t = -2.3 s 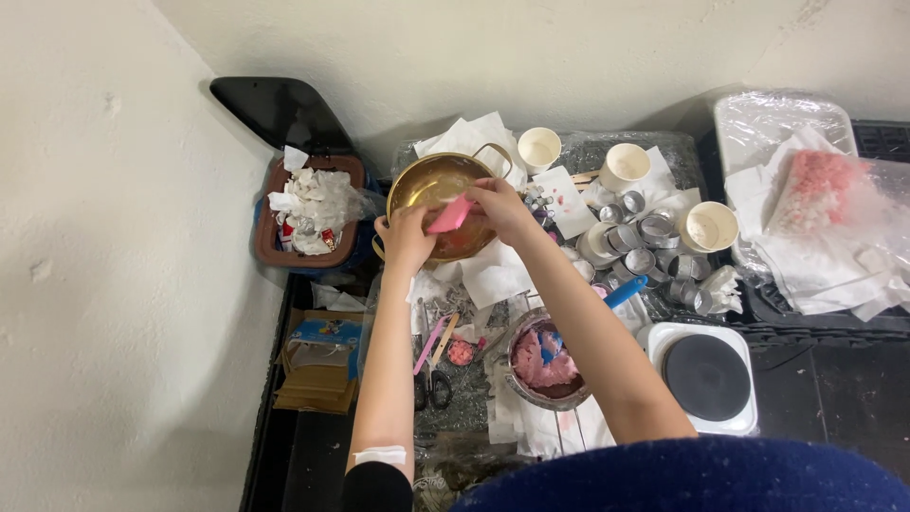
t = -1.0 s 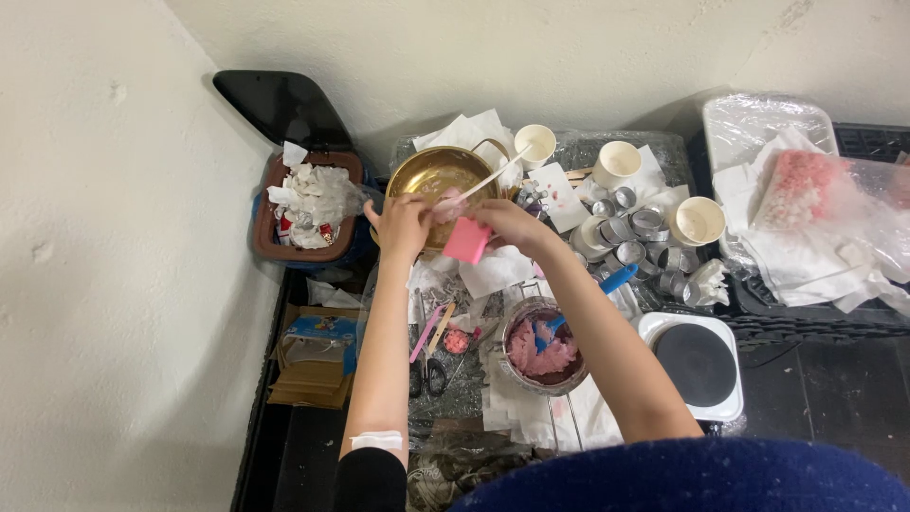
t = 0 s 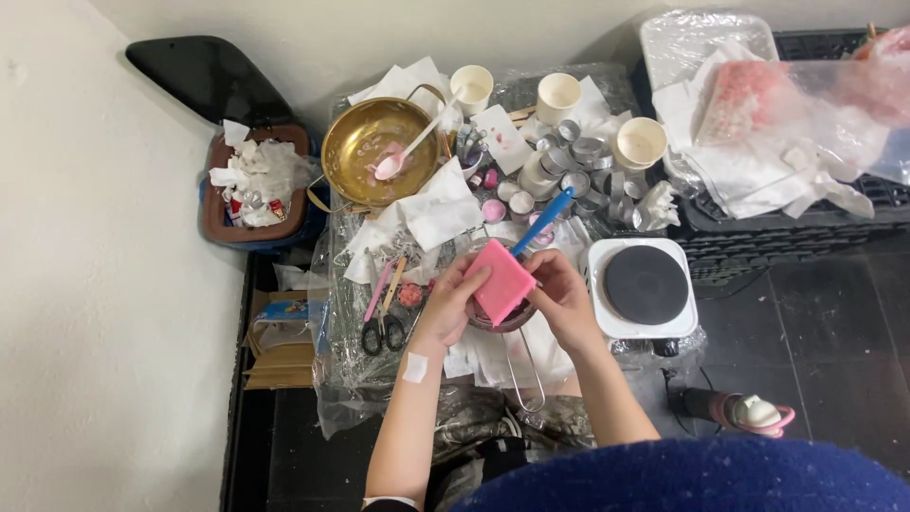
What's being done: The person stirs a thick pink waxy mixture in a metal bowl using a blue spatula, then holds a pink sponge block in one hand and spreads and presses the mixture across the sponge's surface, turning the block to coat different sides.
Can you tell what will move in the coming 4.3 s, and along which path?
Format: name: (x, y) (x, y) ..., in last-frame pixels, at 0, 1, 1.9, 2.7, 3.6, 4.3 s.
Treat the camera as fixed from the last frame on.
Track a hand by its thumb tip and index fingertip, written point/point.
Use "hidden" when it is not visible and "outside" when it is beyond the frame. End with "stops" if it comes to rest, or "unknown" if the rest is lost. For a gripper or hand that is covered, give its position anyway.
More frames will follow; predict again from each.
bright pink silicone mold: (499, 280) (482, 266) (487, 270) (482, 271) (491, 275) (494, 282)
left hand: (485, 271)/(491, 257) (477, 280)/(456, 251) (476, 282)/(468, 254) (474, 281)/(461, 256) (480, 283)/(483, 266) (488, 287)/(496, 272)
right hand: (524, 289)/(530, 270) (522, 285)/(518, 261) (524, 292)/(519, 279) (518, 289)/(515, 292) (522, 282)/(522, 259) (523, 284)/(523, 274)

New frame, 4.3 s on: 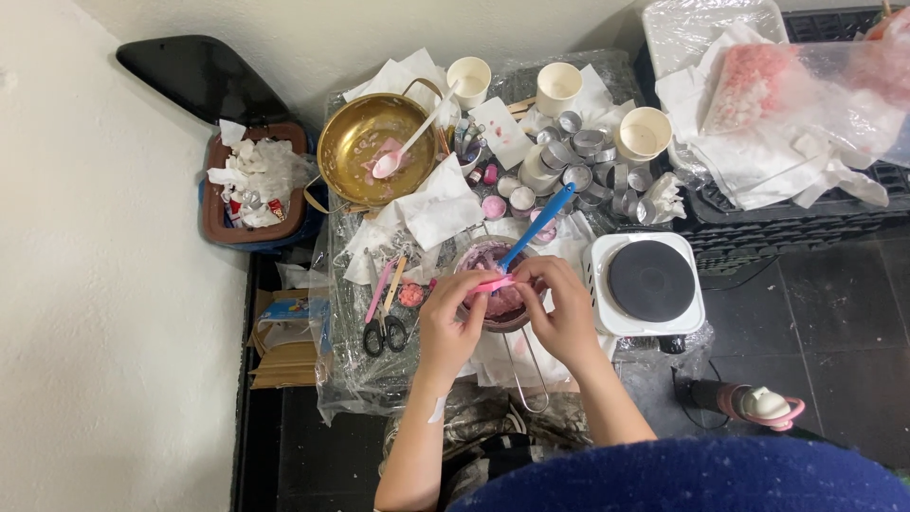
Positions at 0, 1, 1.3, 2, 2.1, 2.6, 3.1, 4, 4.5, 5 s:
bright pink silicone mold: (491, 284) (472, 282) (478, 281) (474, 281) (473, 280) (474, 281) (445, 269) (463, 273) stops
left hand: (485, 290)/(492, 274) (451, 282)/(449, 263) (459, 281)/(456, 262) (456, 281)/(455, 264) (455, 280)/(452, 263) (454, 277)/(453, 260) (424, 274)/(420, 254) (474, 286)/(441, 256) stops
right hand: (521, 285)/(521, 275) (516, 290)/(509, 269) (515, 283)/(513, 274) (516, 285)/(515, 275) (513, 285)/(515, 271) (518, 290)/(528, 282) (514, 298)/(509, 286) (503, 301)/(505, 297) (502, 301)/(508, 296) (510, 292)/(508, 287)

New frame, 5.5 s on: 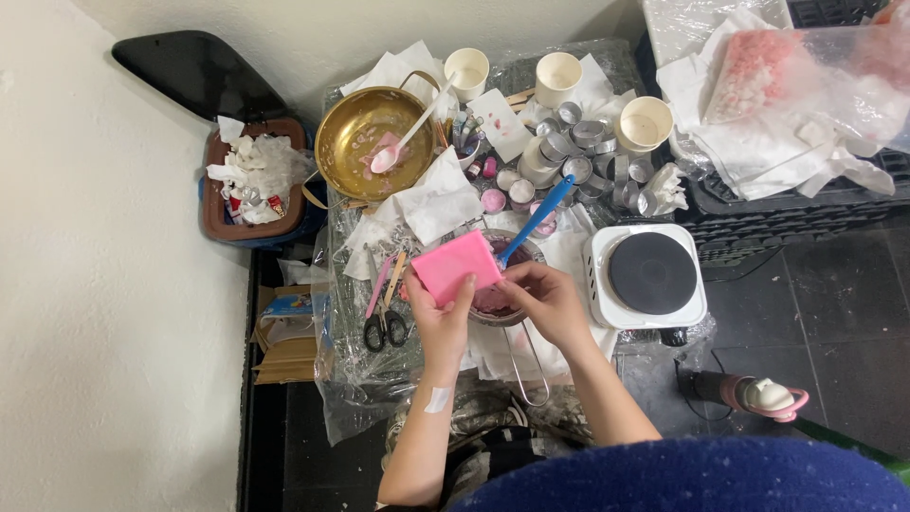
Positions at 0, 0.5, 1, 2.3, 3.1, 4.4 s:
bright pink silicone mold: (456, 267) (469, 266) (463, 259) (473, 276) (475, 283) (488, 259)
left hand: (470, 277)/(435, 255) (479, 272)/(456, 259) (447, 269)/(448, 253) (481, 281)/(452, 260) (486, 286)/(460, 267) (476, 283)/(475, 268)
right hand: (504, 286)/(502, 280) (514, 276)/(516, 271) (505, 283)/(508, 279) (513, 265)/(511, 264) (517, 269)/(516, 269) (487, 291)/(496, 241)

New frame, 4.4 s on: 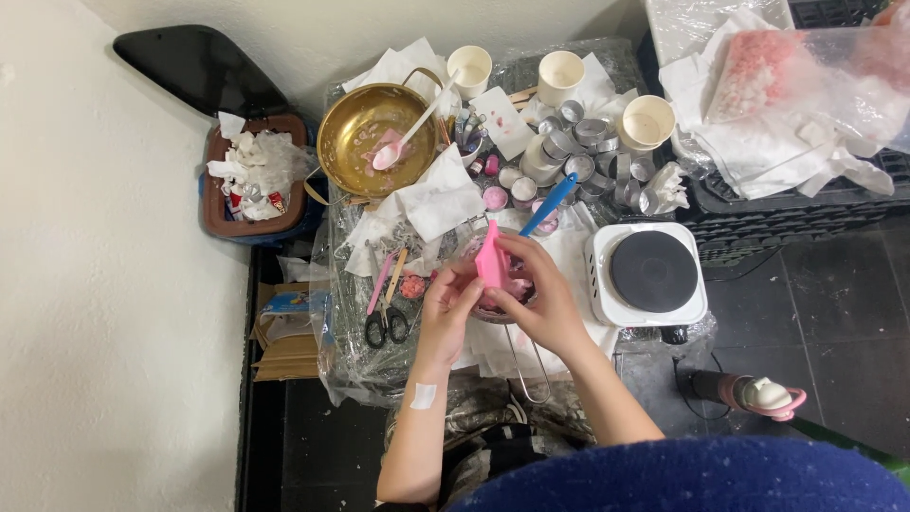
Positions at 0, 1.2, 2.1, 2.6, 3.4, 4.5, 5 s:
left hand: (477, 283)/(477, 268) (485, 285)/(484, 286) (478, 283)/(481, 285) (483, 284)/(484, 277) (485, 285)/(480, 277) (483, 283)/(473, 266) (472, 282)/(467, 268)
right hand: (488, 291)/(498, 241) (496, 291)/(496, 273) (493, 294)/(499, 274) (502, 284)/(503, 271) (497, 291)/(506, 284) (497, 295)/(505, 288) (513, 282)/(512, 279)

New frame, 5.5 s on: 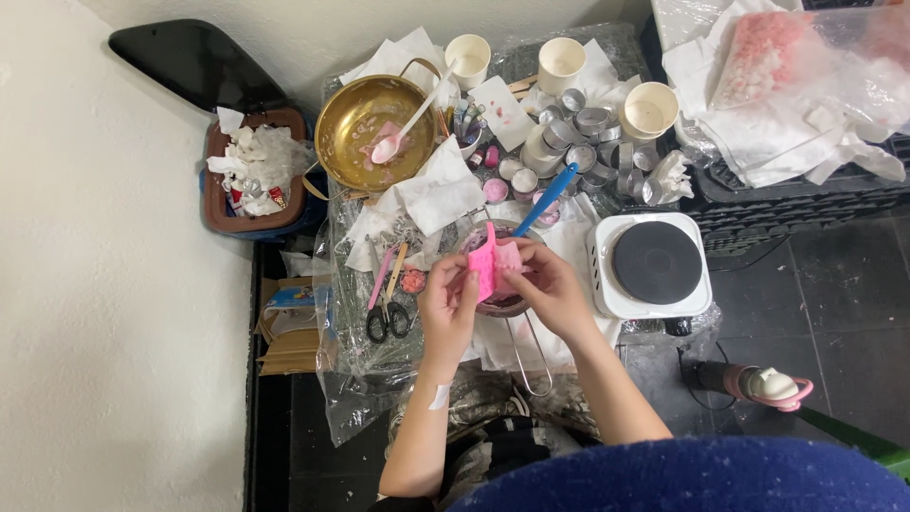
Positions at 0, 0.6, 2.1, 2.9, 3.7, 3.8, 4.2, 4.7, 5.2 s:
bright pink silicone mold: (482, 266) (471, 264) (492, 284) (491, 286) (494, 288) (503, 291) (533, 249) (528, 253) (537, 251)
pale pink lettered wax slab: (508, 262) (524, 254) (523, 259) (511, 261) (499, 267) (501, 270) (384, 284) (410, 324) (408, 313)
black-handled scissors: (387, 316) (387, 316) (387, 316) (387, 316) (387, 316) (387, 316) (375, 309) (361, 301) (350, 294)
thin pink stick tool: (381, 277) (381, 277) (381, 277) (381, 277) (381, 277) (381, 277) (381, 277) (381, 277) (365, 263)
left hand: (474, 276)/(468, 262) (448, 268)/(443, 257) (497, 275)/(495, 267) (478, 267)/(481, 261) (489, 274)/(481, 266) (490, 276)/(485, 266) (364, 285)/(369, 281) (408, 315)/(413, 305) (401, 302)/(394, 298)
right hand: (508, 274)/(509, 266) (542, 254)/(538, 249) (553, 250)/(535, 234) (529, 270)/(528, 244) (544, 244)/(545, 217) (536, 250)/(532, 217) (565, 231)/(551, 227) (566, 228)/(551, 225) (575, 225)/(560, 220)

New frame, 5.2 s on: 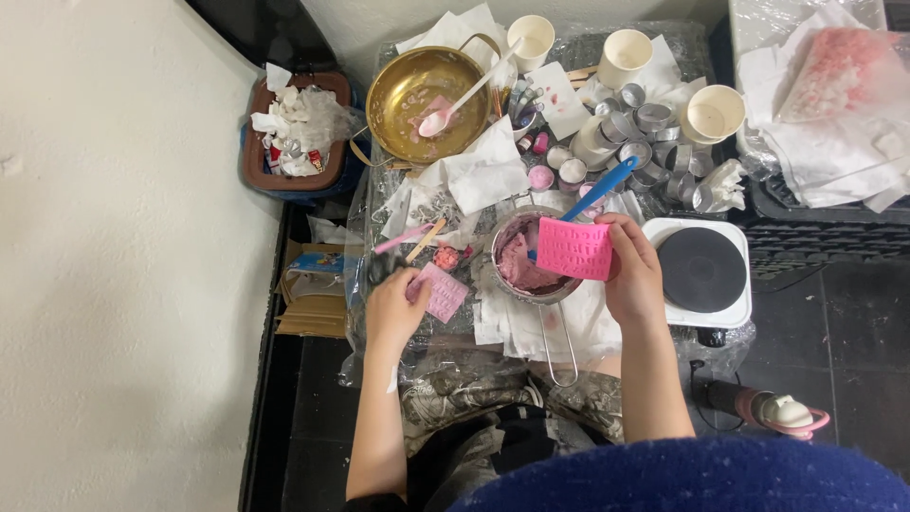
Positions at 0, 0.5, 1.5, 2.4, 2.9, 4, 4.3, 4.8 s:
bright pink silicone mold: (574, 249) (575, 251) (467, 253) (467, 255) (465, 253) (513, 247) (517, 250) (522, 243)
pale pink lettered wax slab: (441, 293) (441, 294) (453, 279) stops
blue spatula: (587, 201) (587, 201) (575, 218) (595, 245) (622, 258) (602, 304) (620, 295) (561, 322)
left hand: (428, 282)/(421, 278) (425, 285)/(404, 270) (441, 259)/(444, 236) (435, 254)/(456, 240) (430, 257)/(453, 240) (472, 261)/(516, 256) (471, 263)/(512, 246) (482, 266)/(520, 245)
right hand: (618, 227)/(603, 221) (620, 228)/(605, 220) (573, 212)/(570, 206) (613, 232)/(623, 223) (658, 252)/(656, 247) (627, 321)/(625, 310) (639, 311)/(624, 305) (565, 338)/(568, 343)

